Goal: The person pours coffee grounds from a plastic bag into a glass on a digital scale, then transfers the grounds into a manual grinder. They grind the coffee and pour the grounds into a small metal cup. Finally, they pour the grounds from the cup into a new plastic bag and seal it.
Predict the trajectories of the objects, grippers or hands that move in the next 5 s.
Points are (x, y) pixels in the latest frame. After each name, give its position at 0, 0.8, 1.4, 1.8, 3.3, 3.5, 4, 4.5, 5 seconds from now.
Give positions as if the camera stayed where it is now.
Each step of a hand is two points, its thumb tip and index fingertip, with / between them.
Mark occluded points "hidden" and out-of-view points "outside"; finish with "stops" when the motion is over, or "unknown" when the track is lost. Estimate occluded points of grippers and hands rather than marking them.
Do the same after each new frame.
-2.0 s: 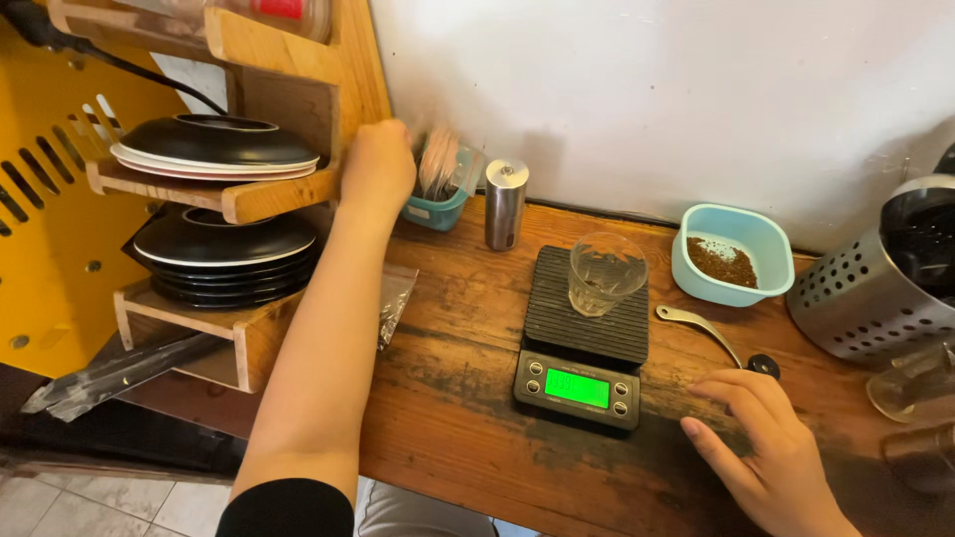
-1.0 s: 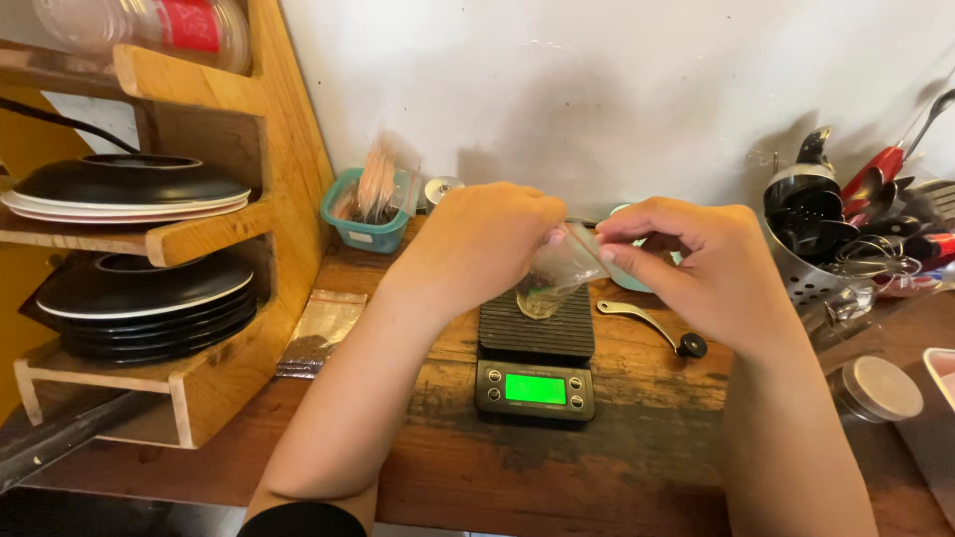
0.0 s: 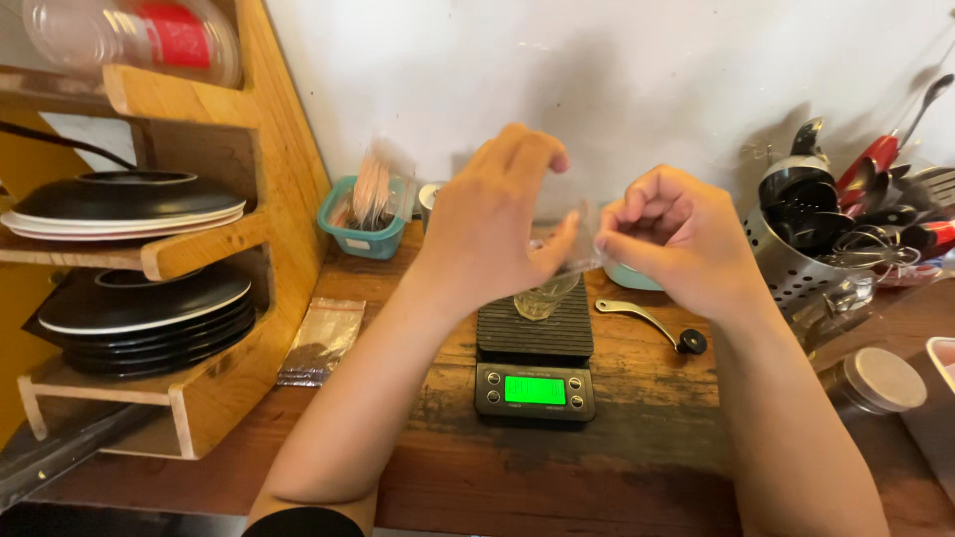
small clear zip bag: (567, 246) (583, 230) (572, 231) (585, 220) (579, 219) stops
left hand: (574, 213)/(557, 173) (563, 219)/(549, 235) (551, 206)/(562, 218) (535, 220)/(542, 217) (529, 237)/(538, 237) (527, 238)/(536, 238) (533, 241)/(530, 249) stops
right hand: (600, 241)/(634, 224) (607, 220)/(653, 208) (595, 246)/(592, 240) (609, 230)/(608, 210) (600, 242)/(598, 217) (603, 240)/(600, 219) (599, 225)/(598, 217) (594, 256)/(589, 213) (598, 233)/(596, 222)

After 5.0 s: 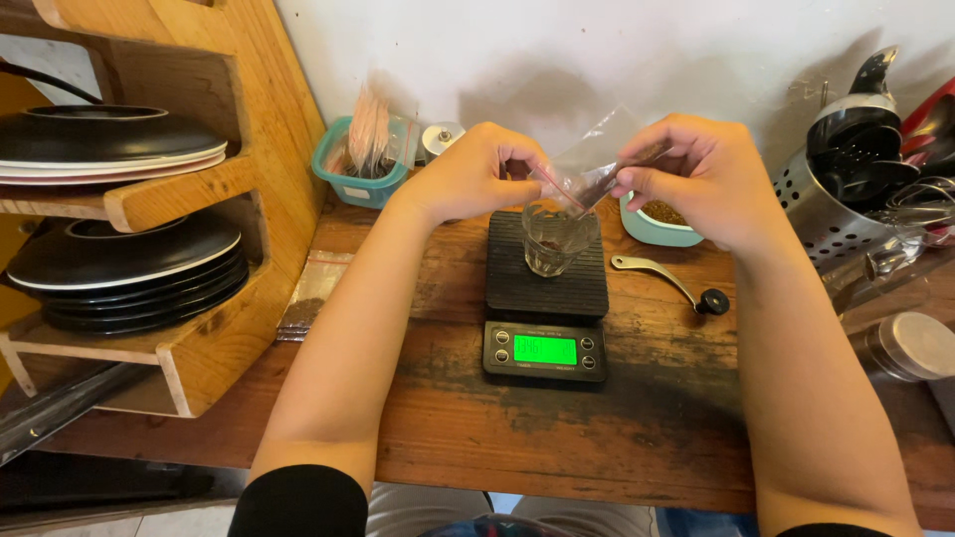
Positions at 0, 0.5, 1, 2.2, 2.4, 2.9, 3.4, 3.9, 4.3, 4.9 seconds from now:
small clear zip bag: (597, 164) (594, 167) (594, 161) (600, 162) (602, 160) (602, 159) (627, 153) (631, 122) (734, 109) (747, 144)
left hand: (546, 190)/(547, 196) (545, 187)/(556, 183) (540, 187)/(547, 184) (534, 186)/(546, 196) (534, 184)/(546, 196) (533, 184)/(545, 193) (566, 138)/(568, 143) (606, 62)/(607, 76) (698, 67)/(701, 78) (668, 136)/(718, 125)
right hand: (621, 180)/(621, 166) (619, 182)/(620, 161) (618, 174)/(620, 152) (617, 183)/(621, 170) (617, 183)/(620, 168) (617, 182)/(620, 167) (621, 198)/(624, 186) (620, 172)/(613, 159) (719, 153)/(719, 151) (766, 173)/(761, 172)

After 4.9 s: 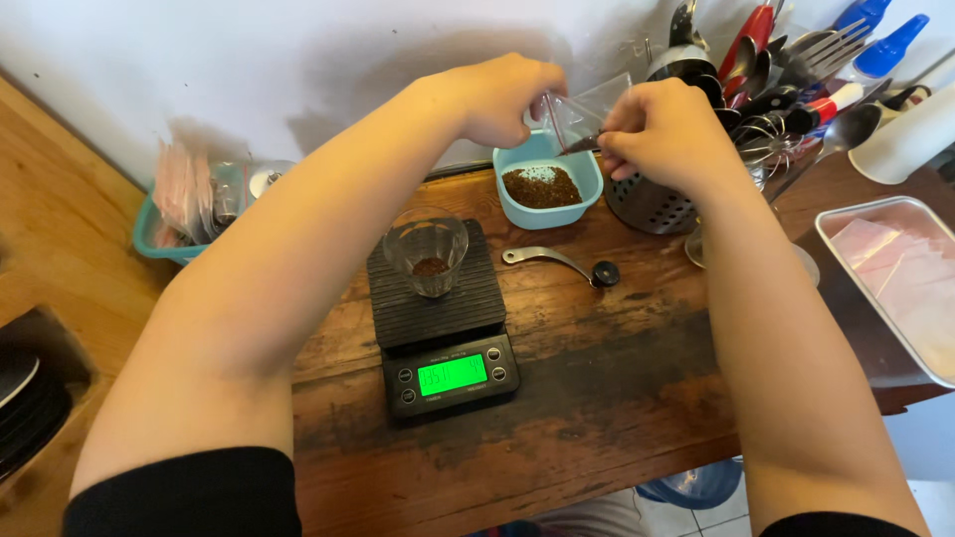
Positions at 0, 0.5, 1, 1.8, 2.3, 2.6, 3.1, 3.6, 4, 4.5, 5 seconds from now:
small clear zip bag: (588, 116) (560, 127) (556, 120) (556, 113) (547, 128) (556, 138) (577, 284) (566, 333) (576, 366) stops
steel cylindrical coffee grinder: (270, 188) (270, 188) (270, 188) (270, 188) (270, 188) (270, 188) (270, 188) (270, 188) (270, 188) (283, 207) (289, 184)
round steel grinder lid: (269, 180) (269, 180) (269, 180) (269, 180) (269, 180) (269, 180) (269, 180) (269, 180) (269, 180) (268, 179) (262, 151)
left hand: (515, 123)/(560, 100) (525, 119)/(522, 135) (520, 130)/(513, 149) (519, 134)/(517, 156) (510, 136)/(510, 153) (517, 132)/(516, 137) (521, 271)/(524, 278) (557, 429)/(566, 359) (549, 385)/(559, 342) (314, 203)/(227, 168) (326, 191)/(296, 190)
right hand: (610, 143)/(605, 142) (587, 135)/(581, 141) (564, 167)/(574, 154) (562, 159)/(564, 147) (557, 152)/(565, 138) (583, 135)/(579, 133) (603, 308)/(600, 301) (581, 400)/(574, 390) (575, 382)/(577, 358) (511, 360)/(517, 337) (512, 349)/(516, 322)

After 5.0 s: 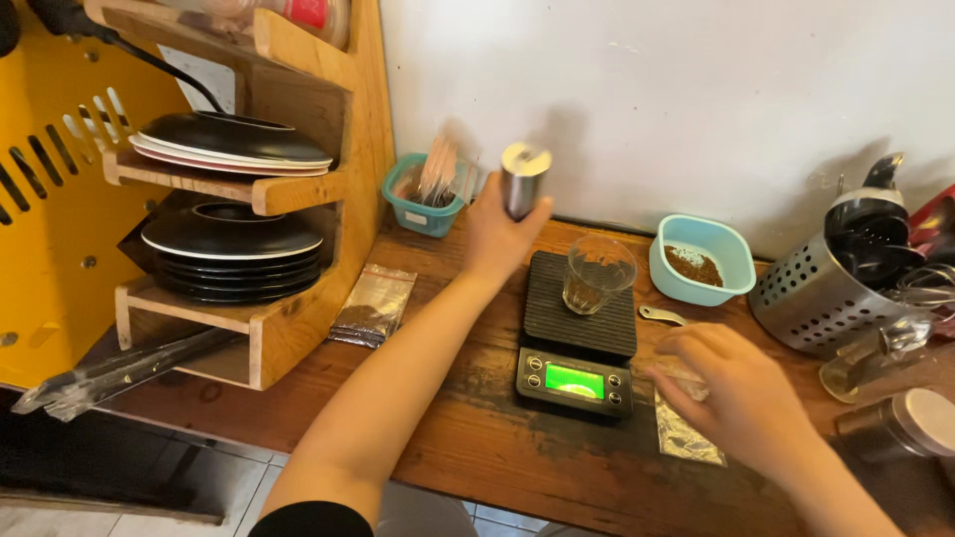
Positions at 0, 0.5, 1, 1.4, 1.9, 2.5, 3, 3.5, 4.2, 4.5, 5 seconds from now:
clear faceted drinking glass: (595, 276) (595, 276) (595, 276) (595, 276) (595, 276) (649, 246) (724, 102) (684, 106) (673, 123) stops
steel cylindrical coffee grinder: (521, 188) (763, 279) (741, 314) (680, 206) (604, 149) (600, 171) (629, 198) (623, 195) (617, 211) stops
round steel grinder lid: (525, 158) (833, 272) (933, 339) (719, 396) (694, 401) stops
left hand: (548, 201)/(522, 194) (769, 326)/(758, 255) (758, 354)/(738, 301) (719, 241)/(686, 214) (651, 166)/(600, 162) (635, 194)/(616, 171) (665, 226)/(640, 216) (660, 219)/(631, 214) (649, 255)/(645, 199) (647, 227)/(656, 202) (648, 216)/(644, 209)
right hand: (650, 379)/(659, 359) (802, 324)/(866, 220) outside/(917, 299) (709, 420)/(733, 382) (663, 407)/(691, 360) (620, 273)/(658, 227) (702, 143)/(727, 41) (691, 120)/(682, 46) (686, 128)/(664, 69) (694, 124)/(669, 66) (703, 127)/(667, 75)

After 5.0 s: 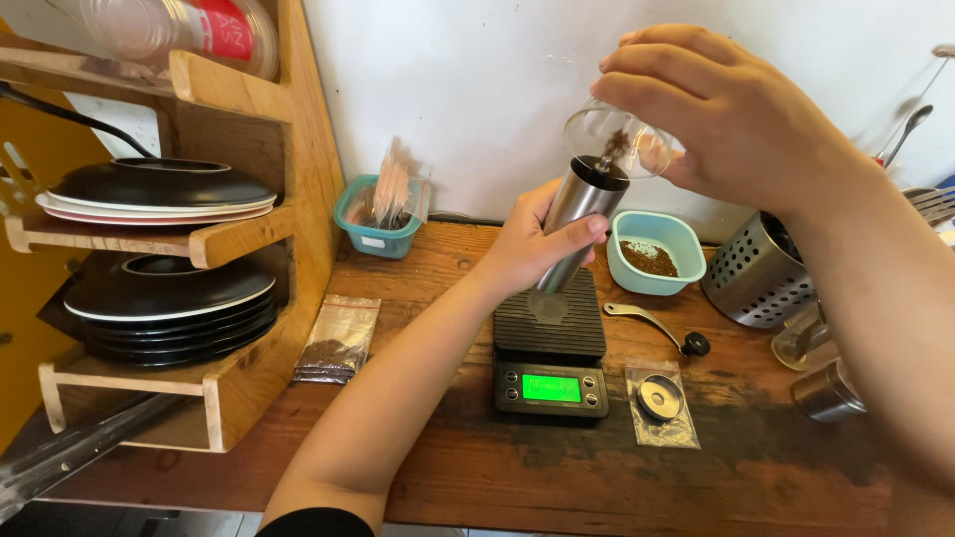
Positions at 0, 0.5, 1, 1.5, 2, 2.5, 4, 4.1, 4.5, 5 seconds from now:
clear faceted drinking glass: (621, 137) (617, 139) (639, 134) (665, 234) (667, 280) (642, 273) (675, 270) (676, 270) (681, 275) (690, 272)
steel cylindrical coffee grinder: (577, 221) (575, 222) (577, 225) (502, 200) (471, 224) stops
long metal bar spoon: (889, 306) (889, 306) (889, 306) (889, 306) (889, 306) (889, 306) (882, 300) (882, 301) (883, 299) outside
left hand: (602, 225)/(597, 216) (600, 224)/(598, 215) (601, 230)/(597, 222) (530, 209)/(523, 171) (495, 234)/(476, 203) (523, 215)/(461, 129) (636, 312)/(628, 240) stops
right hand: (642, 135)/(604, 90) (651, 134)/(604, 90) (637, 164)/(629, 80) (613, 274)/(652, 186) (602, 312)/(635, 242) (583, 308)/(622, 249) (872, 302)/(883, 313) (870, 299)/(876, 318) (884, 311)/(877, 317) outside

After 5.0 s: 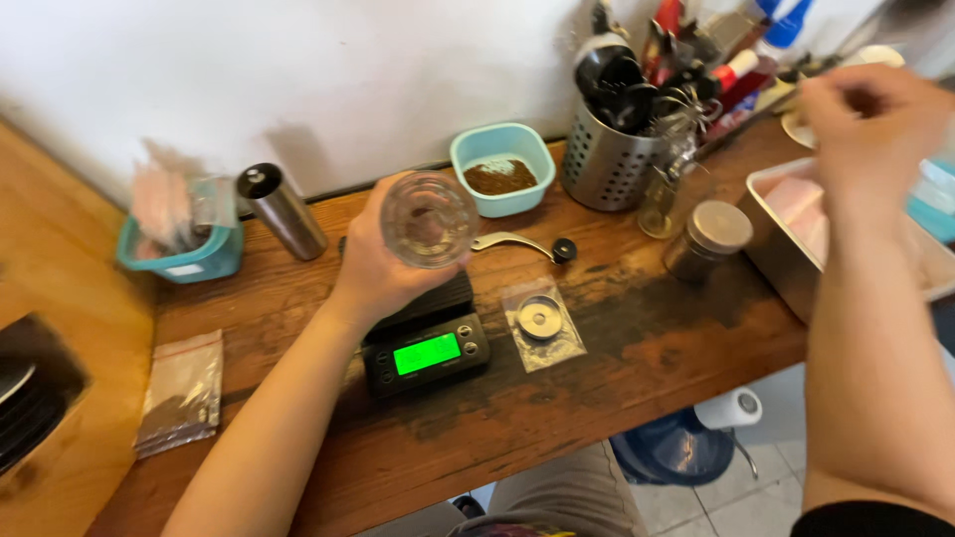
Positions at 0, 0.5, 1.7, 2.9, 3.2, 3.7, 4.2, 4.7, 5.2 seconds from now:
clear faceted drinking glass: (428, 221) (401, 207) (374, 215) (440, 138) (487, 118) (513, 101) (515, 99) (502, 62) (362, 199)
long metal bar spoon: (798, 94) hidden (401, 202) (474, 101) (542, 110) (566, 136) (570, 138) (644, 162) (832, 104)
left hand: (468, 258)/(431, 182) (440, 239)/(380, 161) (419, 224)/(335, 154) (446, 124)/(428, 74) (471, 79)/(489, 77) (485, 62)/(508, 76) (493, 57)/(507, 73) (508, 80)/(494, 15) (434, 231)/(395, 196)
right hand: (813, 85)/(812, 82) outside/(769, 48) (480, 217)/(471, 251) (532, 113)/(520, 146) (575, 112)/(565, 125) (590, 163)/(569, 125) (592, 158)/(573, 123) (676, 205)/(643, 167) (788, 103)/(794, 110)

